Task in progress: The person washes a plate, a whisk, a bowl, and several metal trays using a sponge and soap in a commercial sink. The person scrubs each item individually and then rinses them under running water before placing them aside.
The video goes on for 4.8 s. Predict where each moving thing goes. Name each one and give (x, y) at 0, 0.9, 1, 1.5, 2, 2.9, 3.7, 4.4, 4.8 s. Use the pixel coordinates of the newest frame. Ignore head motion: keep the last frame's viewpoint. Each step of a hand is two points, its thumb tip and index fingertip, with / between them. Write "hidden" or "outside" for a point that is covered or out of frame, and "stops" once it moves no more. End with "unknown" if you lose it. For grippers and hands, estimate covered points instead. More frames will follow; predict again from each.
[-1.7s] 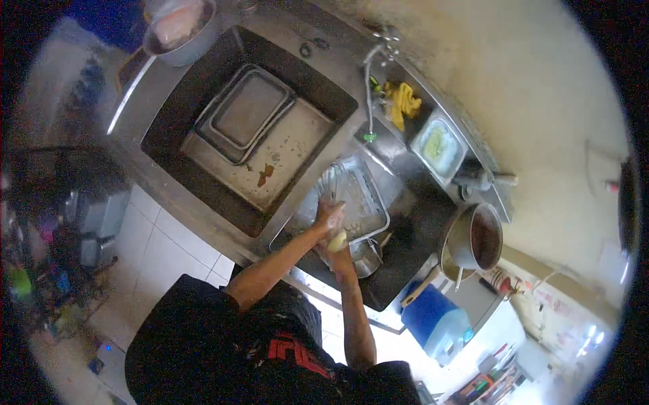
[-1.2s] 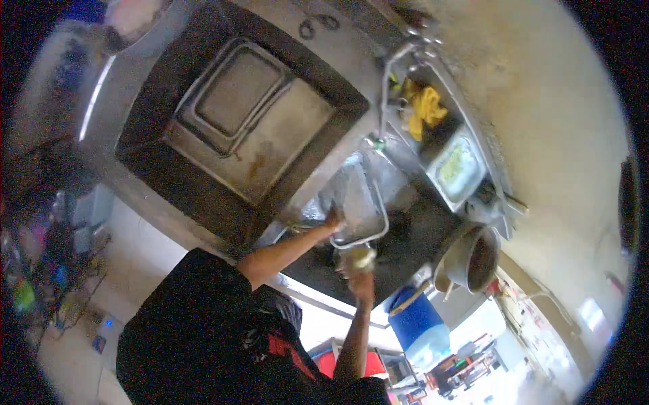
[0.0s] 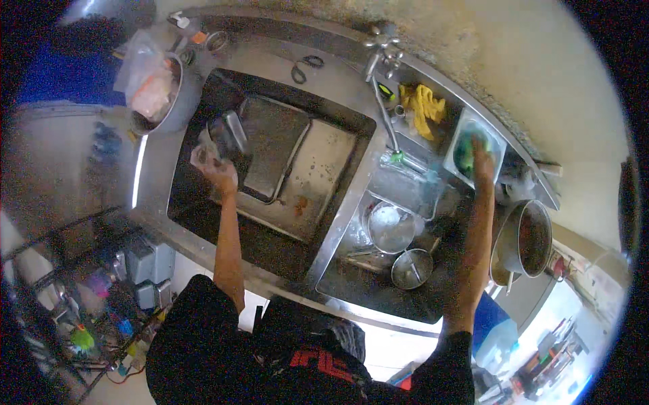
deep rectangular metal tray: (227, 140) (362, 226) (361, 231) (367, 234) (340, 237) (342, 230) (346, 227) (360, 227) (362, 219)
yellow-green sponge: (465, 154) (366, 234) (359, 259) (395, 221) (368, 214) (308, 225) (308, 220) (321, 213) (314, 215)
left hand: (222, 153)/(212, 147) (321, 282)/(300, 253) (321, 285)/(304, 259) (324, 287)/(311, 266) (305, 270)/(296, 252) (294, 252)/(283, 236) (296, 242)/(292, 229) (312, 248)/(308, 242) (312, 248)/(306, 242)
right hand: (471, 152)/(474, 140) (366, 245)/(376, 232) (370, 262)/(379, 249) (388, 234)/(400, 220) (351, 224)/(350, 213) (323, 233)/(324, 221) (306, 234)/(303, 218) (315, 217)/(322, 214) (309, 216)/(318, 214)

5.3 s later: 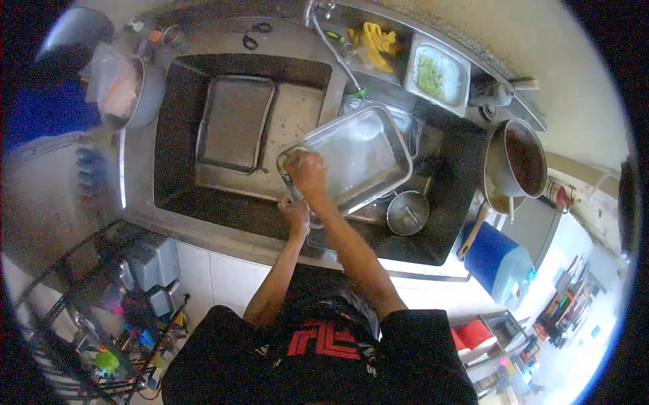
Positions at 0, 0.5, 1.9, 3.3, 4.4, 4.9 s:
deep rectangular metal tray: (346, 162) (340, 171) (322, 160) (310, 153) (323, 166) (336, 171)
yellow-green sponge: (294, 161) (329, 147) (318, 212) (290, 205) (290, 208) (343, 196)
left hand: (305, 197)/(302, 195) (298, 198)/(292, 184) (296, 203)/(285, 193) (272, 191)/(266, 185) (271, 188)/(262, 178) (288, 188)/(279, 182)
right hand: (291, 161)/(299, 159) (315, 151)/(328, 147) (325, 228)/(321, 212) (295, 229)/(292, 209) (291, 226)/(291, 214) (338, 223)/(337, 207)

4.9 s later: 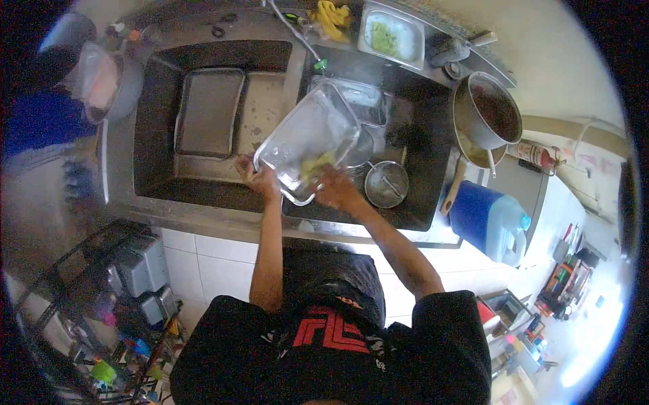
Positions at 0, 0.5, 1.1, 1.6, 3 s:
deep rectangular metal tray: (308, 142) (300, 144) (301, 130) (302, 133) (289, 164)
yellow-green sponge: (316, 164) (316, 159) (282, 113) (272, 117) (329, 146)
left hand: (263, 161)/(254, 157) (254, 167)/(249, 160) (260, 170)/(256, 160) (263, 179)/(258, 169) (240, 190)/(236, 183)
right hand: (314, 191)/(312, 176) (308, 183)/(310, 166) (286, 117)/(288, 108) (264, 122)/(279, 110) (329, 159)/(332, 145)

